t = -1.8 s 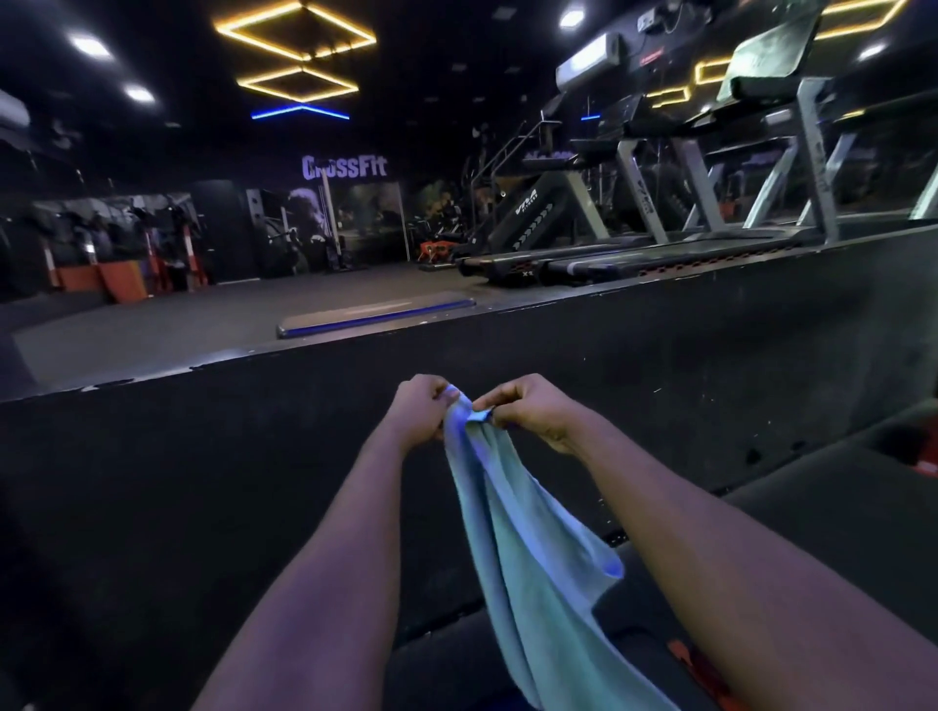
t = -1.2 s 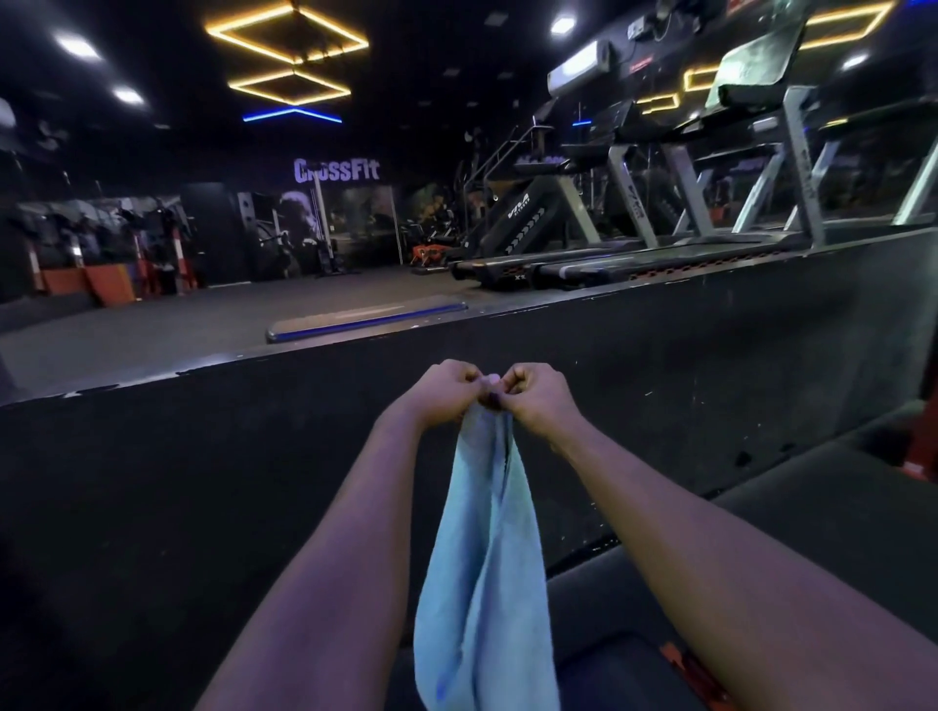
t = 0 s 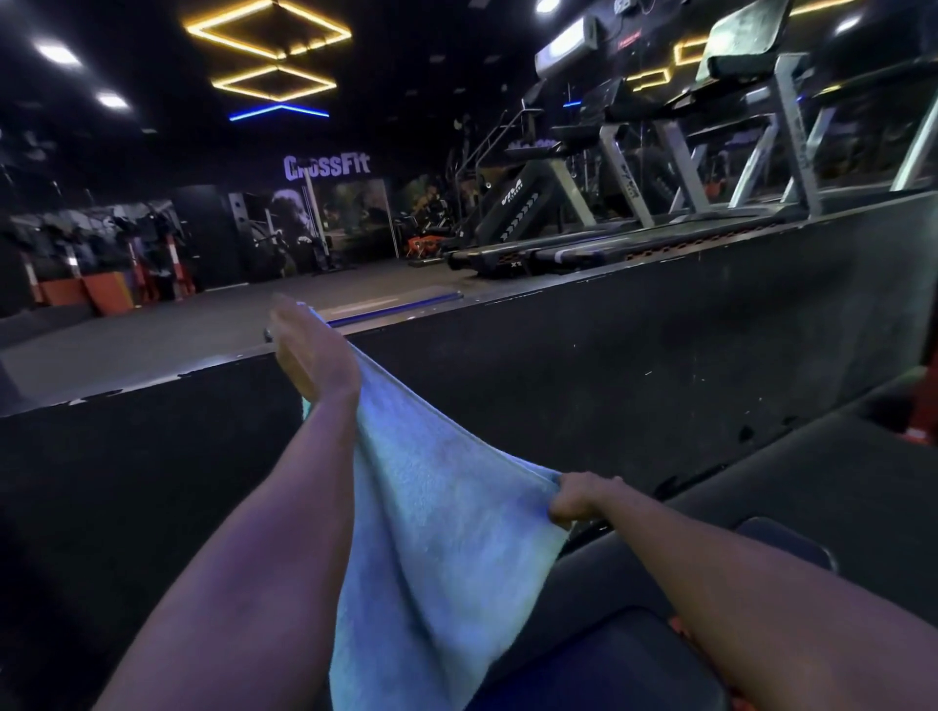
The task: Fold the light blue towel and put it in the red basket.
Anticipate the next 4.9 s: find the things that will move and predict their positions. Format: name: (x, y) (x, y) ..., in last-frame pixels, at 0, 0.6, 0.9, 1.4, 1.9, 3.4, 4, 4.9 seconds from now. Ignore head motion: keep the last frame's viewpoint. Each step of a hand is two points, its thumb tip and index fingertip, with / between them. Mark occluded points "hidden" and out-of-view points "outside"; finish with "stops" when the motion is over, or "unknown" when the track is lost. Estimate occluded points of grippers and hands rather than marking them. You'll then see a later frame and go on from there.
light blue towel: (432, 535) (455, 532) (459, 544) (495, 566) (484, 543) (521, 575) outside (472, 704)
left hand: (296, 311)/(298, 313) (282, 394)/(279, 398) (270, 391)/(266, 396) (311, 434)/(306, 429) (451, 371)/(448, 371) (463, 567)/(460, 567) outside/(478, 708) (407, 681)/(401, 695)
right hand: (564, 523)/(561, 509) (590, 453)/(592, 451) (599, 436)/(603, 433) (570, 407)/(583, 409) (461, 396)/(460, 387) (595, 542)/(585, 546) (592, 698)/(585, 689) (516, 632)/(523, 633)

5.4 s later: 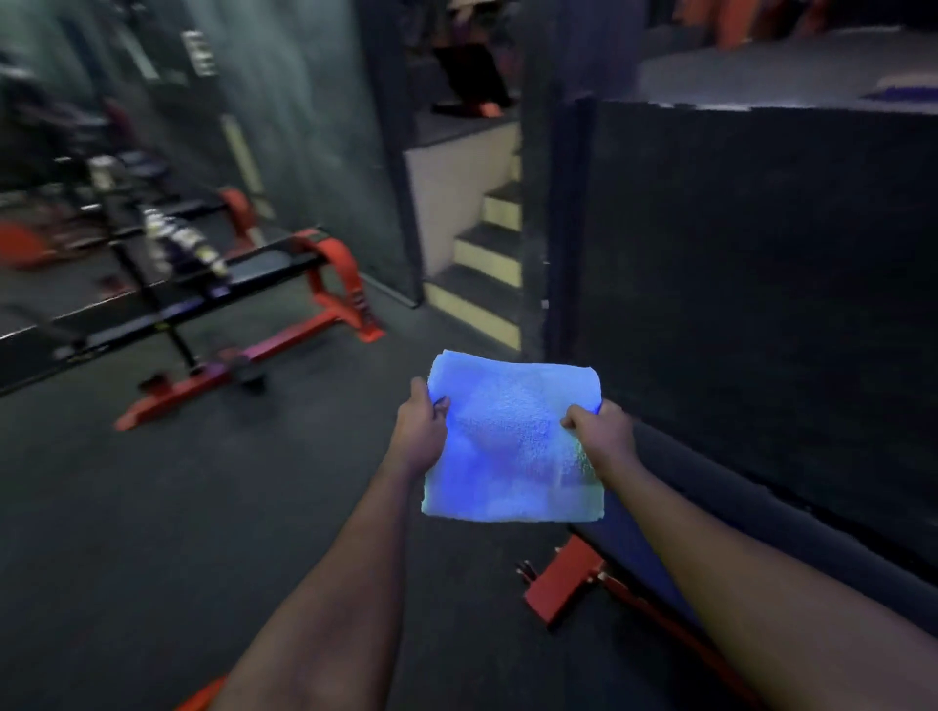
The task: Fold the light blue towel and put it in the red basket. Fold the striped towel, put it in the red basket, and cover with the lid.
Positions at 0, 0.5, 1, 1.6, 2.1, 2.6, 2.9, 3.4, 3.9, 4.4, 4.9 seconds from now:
light blue towel: (513, 440) (146, 591) outside outside outside outside hidden hidden hidden hidden hidden
left hand: (443, 400)/(433, 408) outside outside outside outside outside outside (54, 269)/(55, 271) (110, 229)/(108, 231) (137, 212)/(133, 211) (174, 227)/(168, 219)
right hand: (569, 419)/(575, 422) (104, 567)/(112, 562) outside outside outside (7, 481)/(15, 487) (94, 369)/(88, 375) (153, 261)/(148, 263) (176, 224)/(175, 223) (174, 206)/(178, 204) (183, 225)/(181, 224)

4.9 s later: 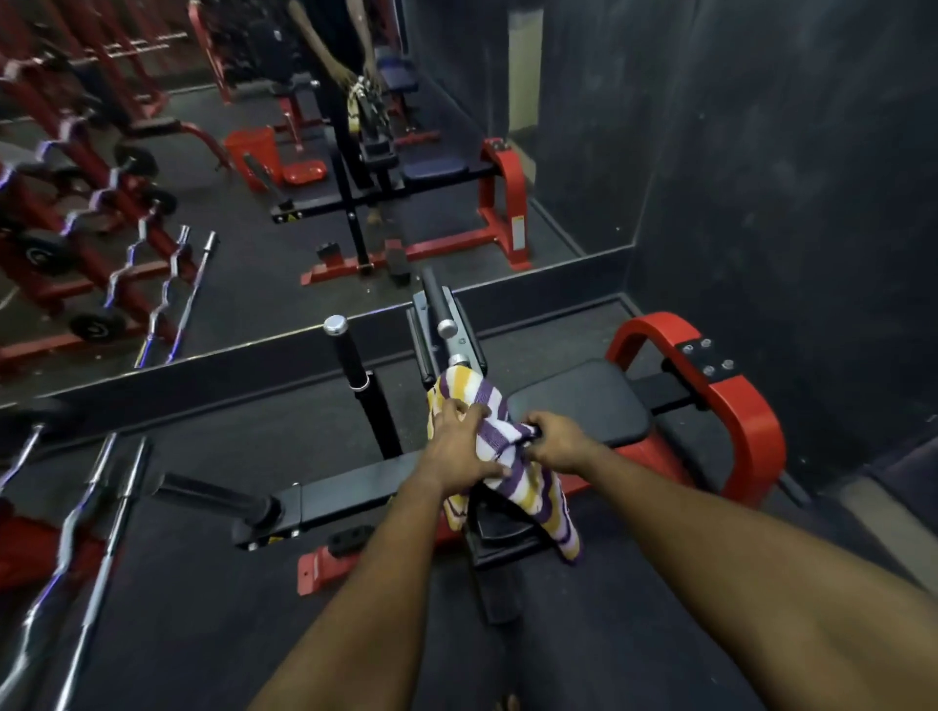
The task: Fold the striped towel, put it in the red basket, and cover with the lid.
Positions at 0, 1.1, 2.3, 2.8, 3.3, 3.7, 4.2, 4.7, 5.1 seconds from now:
purple, yellow and white striped towel: (498, 447) (513, 684) hidden hidden outside hidden outside outside hidden
left hand: (509, 472)/(486, 416) (372, 704)/(367, 637) unknown
right hand: (524, 451)/(517, 441) (666, 701)/(609, 568) unknown

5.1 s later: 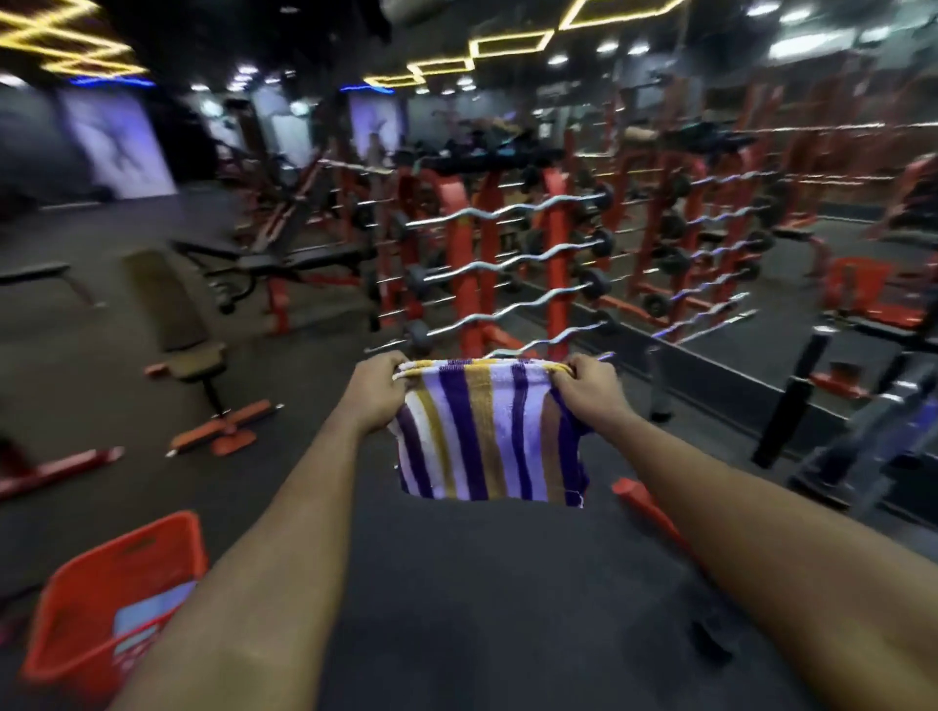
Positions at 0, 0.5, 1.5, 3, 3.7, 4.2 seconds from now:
purple, yellow and white striped towel: (487, 432) (195, 530) (68, 561) (146, 624) (146, 624) hidden
red perforated basket lid: hidden outside outside outside (127, 692) (106, 600)
left hand: (405, 383)/(409, 383) outside outside outside (112, 644)/(98, 661) (5, 587)/(11, 606)
right hand: (557, 373)/(562, 385) (221, 439)/(228, 447) (77, 480)/(71, 483) (238, 709)/(258, 709) (188, 648)/(190, 667) (146, 568)/(175, 580)

